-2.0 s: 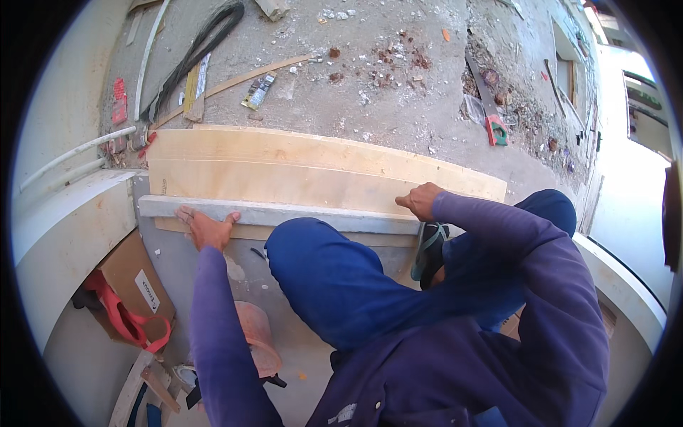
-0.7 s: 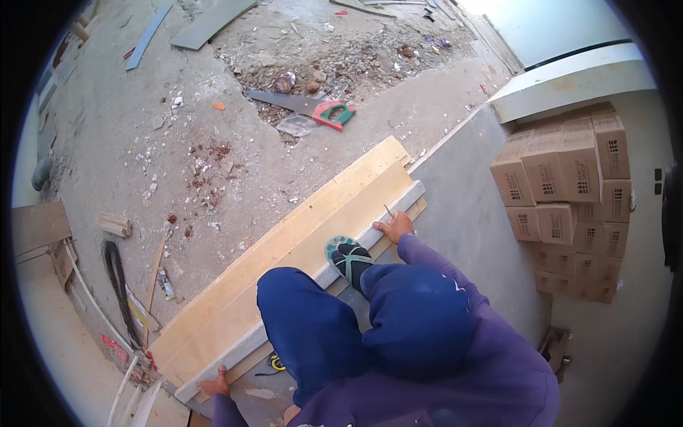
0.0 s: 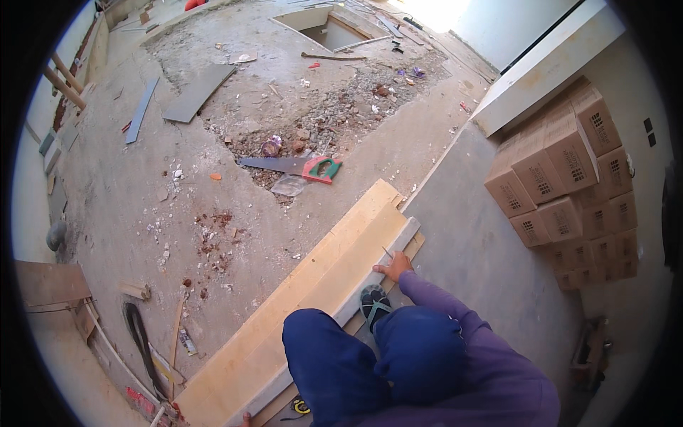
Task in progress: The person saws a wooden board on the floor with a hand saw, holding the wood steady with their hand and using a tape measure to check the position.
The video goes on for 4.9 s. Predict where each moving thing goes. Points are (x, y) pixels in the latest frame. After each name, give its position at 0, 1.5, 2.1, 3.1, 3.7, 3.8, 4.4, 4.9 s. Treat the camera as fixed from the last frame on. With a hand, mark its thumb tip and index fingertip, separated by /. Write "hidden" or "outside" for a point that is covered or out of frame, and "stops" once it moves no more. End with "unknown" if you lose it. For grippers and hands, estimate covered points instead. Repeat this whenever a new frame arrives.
long grey straightedge bar: (350, 305) (331, 345) (331, 349) (341, 336) stops
thin metal nail: (387, 253) (316, 323) hidden (338, 298) (349, 291) (364, 274) (385, 248) (401, 227)
right hand: (371, 268)/(389, 259) (318, 320)/(319, 317) (324, 322)/(322, 320) (346, 296)/(343, 293) (356, 278)/(357, 276) (370, 267)/(372, 265) (388, 242)/(389, 241) (402, 225)/(405, 222)

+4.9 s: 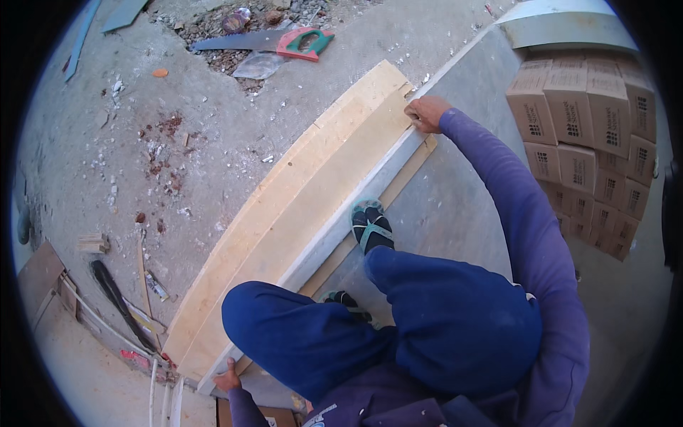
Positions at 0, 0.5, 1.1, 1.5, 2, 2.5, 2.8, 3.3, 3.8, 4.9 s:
long grey straightedge bar: (327, 240) (326, 244) (324, 246) (321, 239) (311, 233) (284, 233) (275, 241) (279, 233) (207, 164) (223, 175)
thin metal nail: (411, 125) (427, 107) (426, 101) (407, 93) (334, 103) (285, 170) (320, 162) (360, 168) (315, 85) hidden
left hand: (230, 357)/(215, 371) (231, 356)/(216, 371) (231, 359)/(216, 374) (229, 360)/(213, 374) (229, 351)/(204, 360) (228, 345)/(200, 355) (228, 346)/(201, 355) (240, 344)/(224, 338) (167, 323)/(152, 319) (211, 298)/(193, 299)
right hand: (412, 122)/(417, 120) (431, 110)/(437, 105) (433, 101)/(440, 97) (428, 99)/(429, 94) (354, 104)/(349, 96) (314, 203)/(285, 201) (345, 181)/(340, 162) (382, 177)/(367, 159) (352, 84)/(334, 70) (297, 139)/(292, 135)

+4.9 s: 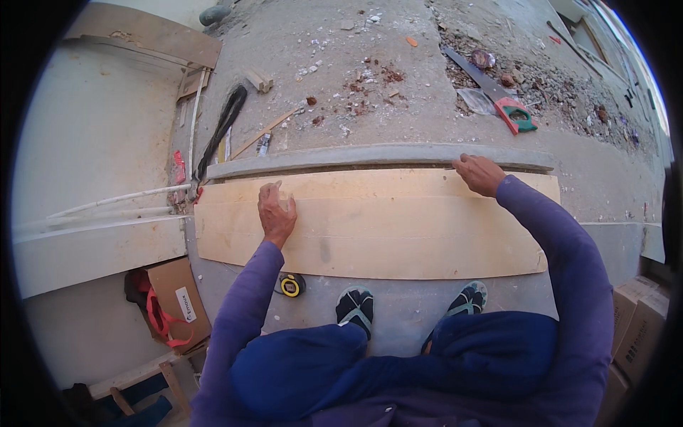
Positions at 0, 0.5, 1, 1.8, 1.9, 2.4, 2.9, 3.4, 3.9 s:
wide plywood board: (374, 232) (357, 221) (358, 216) (392, 210) (393, 210) (393, 212) (353, 213) (344, 217) (345, 218)
left hand: (289, 197)/(277, 181) (257, 256)/(242, 263) (258, 238)/(237, 239) (247, 234)/(230, 231) (242, 234)/(226, 231) (254, 239)/(237, 236) (250, 231)/(240, 231) (251, 232)/(235, 234) (251, 230)/(233, 232)
right hand: (461, 171)/(460, 165) (453, 201)/(460, 190) (458, 191)/(467, 183) (400, 188)/(406, 178) (396, 183)/(401, 175) (407, 183)/(413, 174) (420, 198)/(428, 176) (428, 200)/(432, 173) (416, 129)/(421, 108)

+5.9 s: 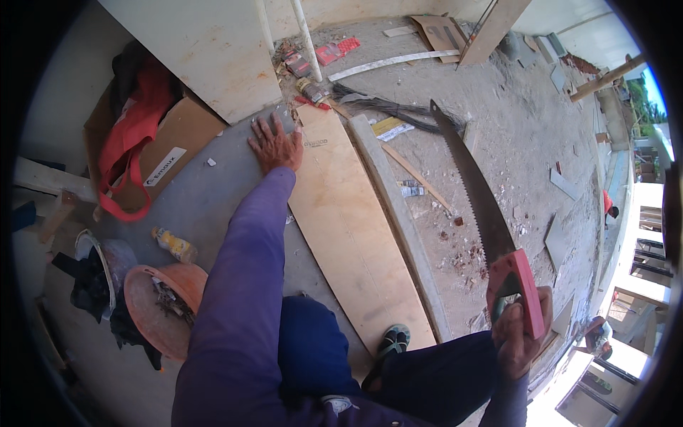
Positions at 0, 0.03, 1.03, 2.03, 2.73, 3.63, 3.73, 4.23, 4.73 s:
hand saw with red and green handle: (494, 230) (476, 225) (345, 199) (333, 166) (357, 211) (363, 226) (367, 223) (356, 217) (340, 183)
right hand: (513, 304)/(516, 298) (495, 297)/(500, 289) (346, 230)/(357, 202) (340, 199)/(346, 179) (362, 241)/(368, 218) (369, 258)/(375, 235) (374, 254)/(378, 234) (368, 256)/(374, 235) (346, 212)/(350, 195)

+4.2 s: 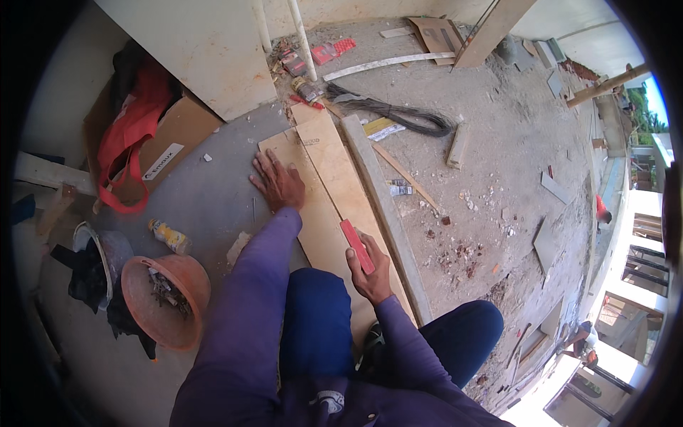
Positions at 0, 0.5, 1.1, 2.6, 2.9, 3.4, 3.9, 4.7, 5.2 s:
hand saw with red and green handle: (339, 215) (319, 180) (331, 207) (320, 172) (341, 231) (346, 232) (340, 221) (341, 233) (343, 237)
left hand: (289, 164)/(266, 149) (292, 165)/(270, 148) (289, 164)/(270, 145) (297, 161)/(279, 141) unknown
right hand: (349, 254)/(355, 233) (329, 211)/(332, 195) (346, 239)/(347, 222) (330, 198)/(334, 190) (353, 263)/(357, 246) (356, 263)/(360, 245) (354, 253)/(358, 238) (354, 267)/(359, 252) (358, 274)/(362, 259)

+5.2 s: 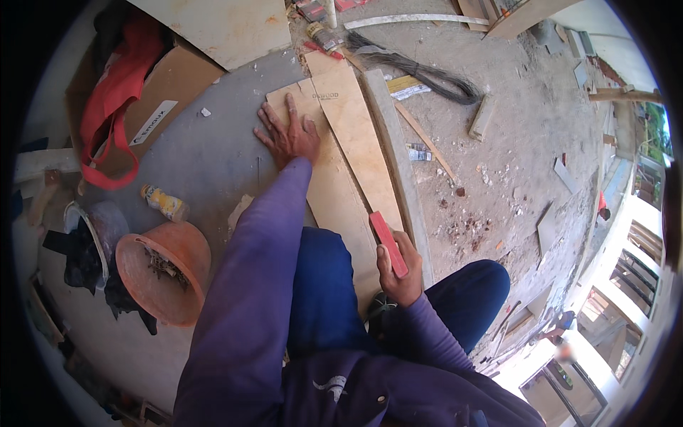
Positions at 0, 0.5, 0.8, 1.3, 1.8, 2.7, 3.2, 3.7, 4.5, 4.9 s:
wide plywood board: hidden hidden hidden (353, 221) (355, 220) (355, 221) (355, 221) (349, 221) (346, 240) (346, 232)
hand saw with red and green handle: (367, 206) (376, 223) (352, 159) (360, 181) (366, 197) (367, 203) (378, 229) (354, 182) (359, 183) (365, 173)
right hand: (380, 248)/(386, 232) (388, 264)/(394, 245) (359, 194)/(364, 183) (369, 217)/(374, 204) (373, 230)/(380, 218) (375, 239)/(382, 226) (387, 265)/(393, 250) (356, 218)/(365, 203) (354, 218)/(366, 186) (363, 198)/(365, 180)

